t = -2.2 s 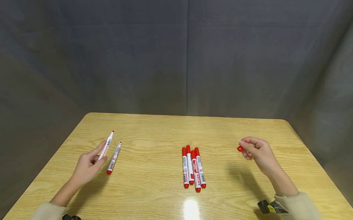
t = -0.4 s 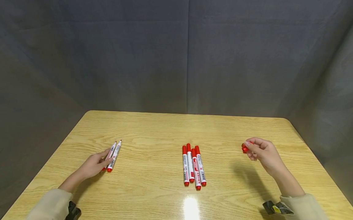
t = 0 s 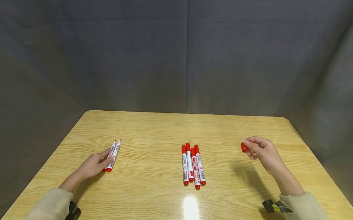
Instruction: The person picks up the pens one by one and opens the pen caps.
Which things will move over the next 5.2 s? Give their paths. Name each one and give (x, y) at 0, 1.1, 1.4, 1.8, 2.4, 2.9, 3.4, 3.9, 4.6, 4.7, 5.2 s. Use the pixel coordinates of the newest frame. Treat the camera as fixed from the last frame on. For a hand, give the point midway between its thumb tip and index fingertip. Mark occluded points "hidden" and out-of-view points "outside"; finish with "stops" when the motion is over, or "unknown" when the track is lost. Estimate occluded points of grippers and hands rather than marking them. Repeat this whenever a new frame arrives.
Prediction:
red marker cap: (247, 147) (255, 144) (257, 143) (257, 143) (253, 145) (251, 147) stops
left hand: (116, 151) (121, 143) (129, 143) (135, 144) (136, 145) (138, 145) (149, 146) (157, 143) (167, 142) (168, 142) (175, 150)
right hand: (241, 142) (250, 139) (251, 137) (249, 136) (248, 139) (245, 143) (245, 144) (247, 138) (248, 135) (248, 135) (244, 135)

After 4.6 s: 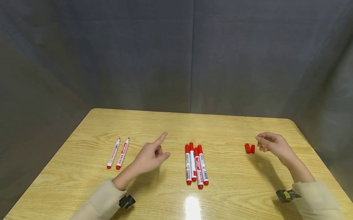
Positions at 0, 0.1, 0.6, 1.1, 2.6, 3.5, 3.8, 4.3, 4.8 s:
white marker with red tip: (188, 165) (188, 165) (188, 165) (188, 165) (185, 161) (189, 158) (191, 156) (195, 158) (199, 162)
red marker cap: (187, 149) (187, 149) (187, 149) (187, 149) (187, 147) (192, 143) (195, 141) (201, 141) (207, 145)
left hand: (170, 141) (171, 142) (178, 150) (182, 156) (186, 160) (190, 157) (191, 157) (194, 159) (197, 161)
right hand: (252, 136) (252, 136) (248, 136) (244, 137) (241, 140) (230, 141) (221, 140) (208, 138) (205, 139)

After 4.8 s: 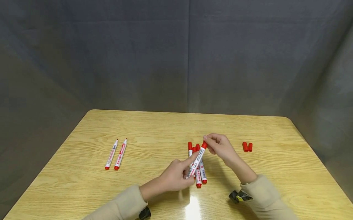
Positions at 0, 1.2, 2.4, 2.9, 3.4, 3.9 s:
white marker with red tip: (197, 161) (200, 151) (201, 150) (202, 153) (192, 164) hidden
red marker cap: (205, 144) (212, 138) (216, 135) (215, 138) (255, 122) hidden
left hand: (196, 160) (198, 152) (199, 151) (200, 153) (192, 160) unknown
right hand: (203, 139) (211, 133) (214, 130) (210, 134) (250, 115) unknown

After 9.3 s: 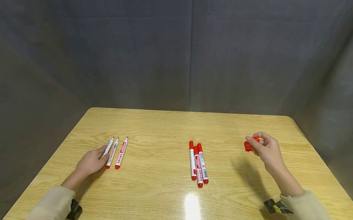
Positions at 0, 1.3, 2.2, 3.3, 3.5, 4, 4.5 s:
red marker cap: (253, 142) (255, 143) (260, 147) (260, 148) (259, 149) stops
left hand: (112, 147) (118, 140) (136, 140) (151, 143) (154, 144) (161, 145) (173, 147)
right hand: (244, 137) (245, 141) (252, 140) (255, 142) (253, 144) (255, 143) (260, 140)

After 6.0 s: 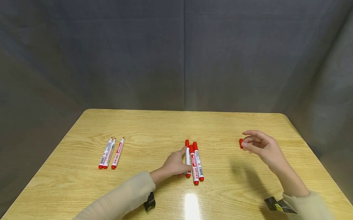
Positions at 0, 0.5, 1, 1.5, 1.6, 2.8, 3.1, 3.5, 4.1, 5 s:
white marker with red tip: (188, 159) (185, 156) (185, 156) (188, 152) (189, 150) (195, 154) (195, 153) (196, 155) (194, 153) hidden
red marker cap: (187, 144) (188, 143) (188, 141) (193, 134) (194, 133) (206, 135) (207, 133) (209, 136) (211, 139) hidden
left hand: (188, 154) (186, 154) (185, 153) (188, 150) (189, 149) (198, 152) stops
right hand: (239, 138) (237, 138) (233, 139) (224, 137) (221, 135) (203, 132) (204, 130) (207, 131) (210, 134) unknown

